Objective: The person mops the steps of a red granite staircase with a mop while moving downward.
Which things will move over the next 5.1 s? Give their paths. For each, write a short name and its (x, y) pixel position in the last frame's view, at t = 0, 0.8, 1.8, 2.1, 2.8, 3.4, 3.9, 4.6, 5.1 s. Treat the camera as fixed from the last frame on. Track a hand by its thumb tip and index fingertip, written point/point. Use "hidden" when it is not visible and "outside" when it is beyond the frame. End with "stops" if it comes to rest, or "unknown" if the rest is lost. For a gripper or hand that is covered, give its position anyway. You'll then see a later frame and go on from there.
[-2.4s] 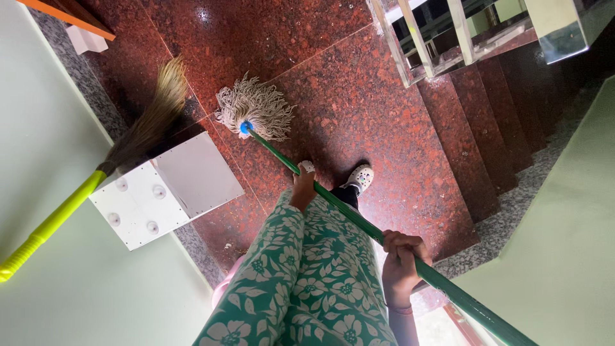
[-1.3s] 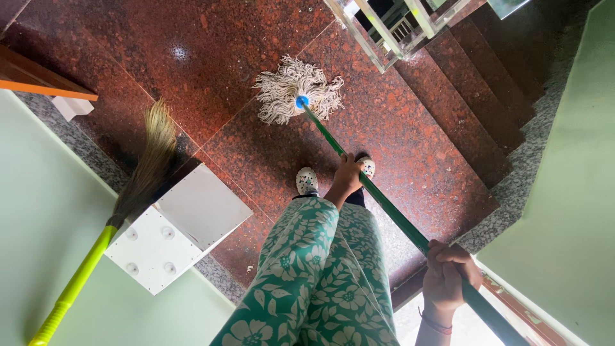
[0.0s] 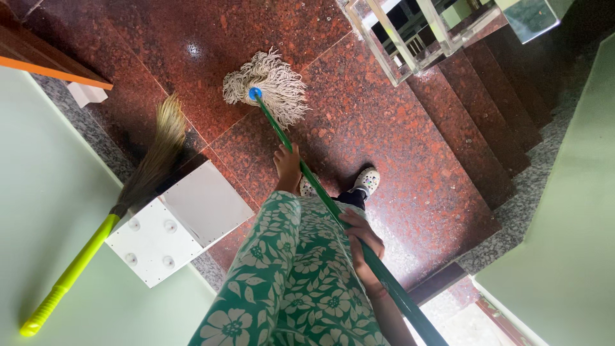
string mop with green handle: (282, 135) (335, 177) (359, 169) (306, 148) (390, 165) (376, 174) (301, 184) (375, 142) (446, 113)
left hand: (300, 162)/(293, 143) (374, 204)/(367, 201) (388, 201)/(394, 193) (335, 181)/(337, 172) (410, 209)/(419, 208) (399, 215)/(402, 212) (332, 211)/(332, 204) (381, 172)/(379, 175) (438, 153)/(439, 154)
right hand: (351, 233)/(345, 232) (419, 262)/(414, 265) (528, 255)/(522, 266) (433, 216)/(431, 225) (532, 326)/(511, 331) (517, 308)/(507, 322) (429, 257)/(422, 269) (519, 223)/(511, 235) (593, 226)/(584, 235)

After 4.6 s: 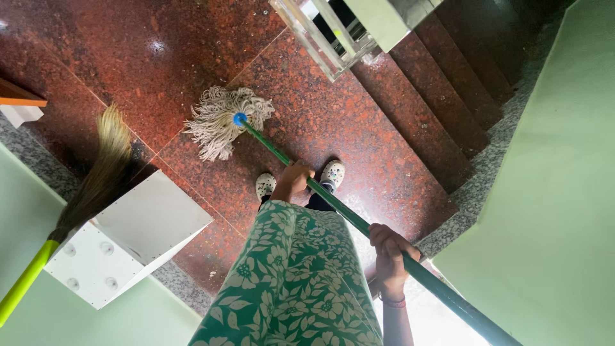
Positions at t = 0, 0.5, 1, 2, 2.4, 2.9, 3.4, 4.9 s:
string mop with green handle: (281, 156) (355, 118) (391, 143) (312, 209) (275, 227) (316, 210) (400, 172) (280, 190)
left hand: (308, 178)/(307, 181) (367, 153)/(368, 153) (393, 181)/(395, 181) (341, 232)/(341, 228) (313, 234)/(313, 233) (349, 220)/(349, 220) (415, 204)/(421, 198) (320, 199)/(318, 198)
right hand: (388, 243)/(384, 253) (466, 236)/(459, 245) (499, 284)/(491, 291) (444, 318)/(437, 331) (398, 304)/(391, 311) (449, 298)/(450, 311) (557, 301)/(547, 314) (397, 268)/(402, 280)

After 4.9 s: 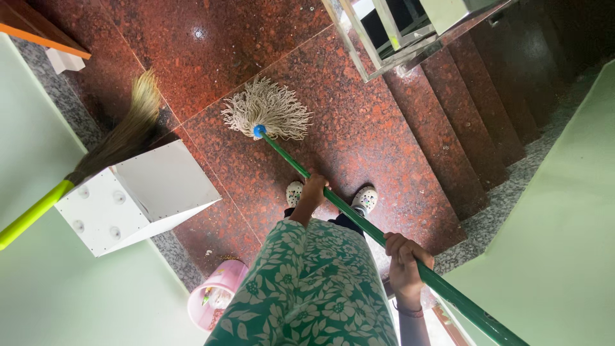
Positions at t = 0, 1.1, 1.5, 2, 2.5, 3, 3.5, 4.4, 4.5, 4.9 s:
string mop with green handle: (295, 164) (411, 184) (376, 200) (302, 205) (264, 212) (294, 190) (330, 150) (352, 131) (352, 131) (322, 167)
left hand: (330, 188)/(328, 187) (416, 192)/(417, 183) (383, 195)/(384, 182) (337, 193)/(332, 185) (202, 256)/(213, 249) (162, 322)/(193, 293) (246, 251)/(273, 250) (311, 209)/(309, 216) (315, 202)/(315, 210) (285, 252)/(285, 248)
right hand: (402, 249)/(405, 263) (496, 284)/(490, 289) (396, 260)/(399, 263) (285, 244)/(288, 229) (290, 181)/(294, 176) (285, 182)/(289, 184) (312, 163)/(323, 153) (344, 145)/(356, 139) (344, 145)/(349, 140) (312, 194)/(323, 185)

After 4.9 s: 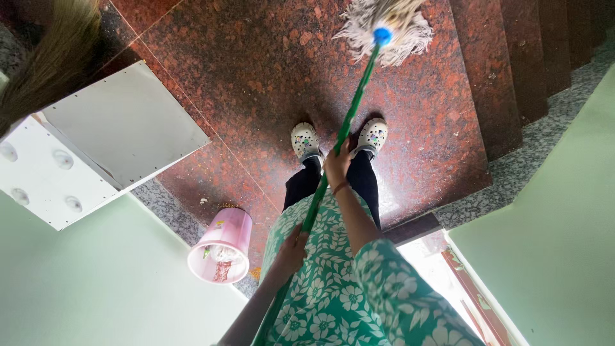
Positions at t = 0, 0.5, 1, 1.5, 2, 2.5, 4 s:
string mop with green handle: (350, 115) (346, 122) (362, 108) (360, 100) (381, 89) (340, 125) (261, 122)
left hand: (304, 235)/(301, 225) (307, 232)/(308, 227) (319, 217)/(322, 212) (329, 218)/(334, 215) (360, 200)/(364, 198) (353, 251)/(365, 254) (300, 200)/(309, 203)
right hand: (333, 151)/(347, 137) (330, 153)/(338, 141) (346, 139)/(359, 124) (343, 141)/(355, 124) (370, 123)/(386, 100) (339, 177)/(346, 153) (279, 150)/(278, 126)

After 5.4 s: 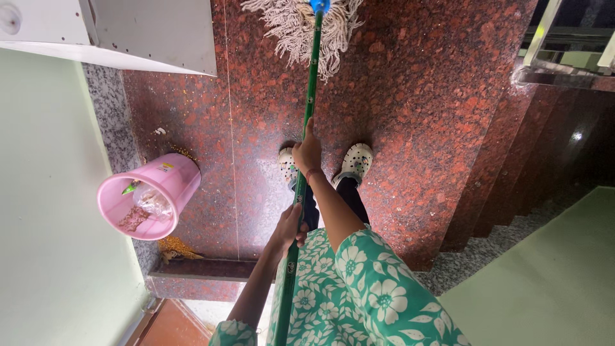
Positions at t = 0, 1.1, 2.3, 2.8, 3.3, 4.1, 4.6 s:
string mop with green handle: (311, 94) (376, 84) (423, 108) (414, 184) (467, 161) (427, 224) (431, 222)
left hand: (298, 204)/(301, 215) (346, 187)/(349, 203) (378, 201)/(376, 214) (356, 271)/(352, 283) (406, 219)/(400, 232) (368, 259)/(360, 269) (368, 266)/(361, 273)
right hand: (300, 142)/(314, 114) (353, 117)/(370, 104) (390, 141)/(415, 127) (380, 214)/(398, 207) (431, 173)/(453, 172) (396, 226)/(416, 229) (394, 229)/(417, 230)

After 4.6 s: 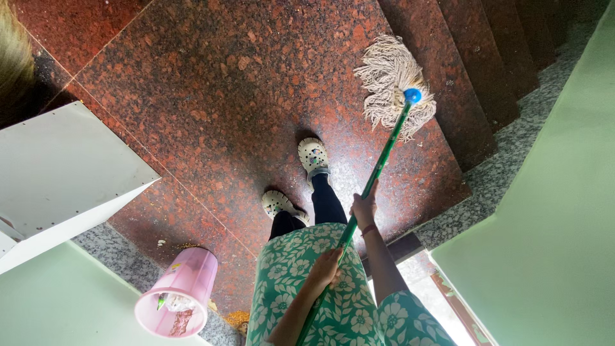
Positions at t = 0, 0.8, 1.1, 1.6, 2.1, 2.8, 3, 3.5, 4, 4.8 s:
string mop with green handle: (380, 165) (307, 181) (326, 149) (309, 202) (306, 150) (297, 214) (295, 221) (251, 184) (275, 240) (230, 244)
left hand: (339, 248)/(344, 256) (292, 293)/(301, 296) (317, 246)/(322, 259) (315, 322)/(327, 325) (323, 258)/(334, 267) (350, 331)/(362, 330) (345, 331)/(357, 335) (299, 262)/(312, 267) (340, 340)/(353, 342) (279, 327)/(292, 333)
right hand: (356, 194)/(381, 179) (297, 231)/(311, 206) (318, 186)/(332, 161) (310, 257)/(317, 228) (314, 199)/(318, 168) (319, 267)/(312, 238) (317, 272)/(311, 243) (280, 207)/(270, 180) (311, 286)/(300, 260) (264, 269)/(246, 250)

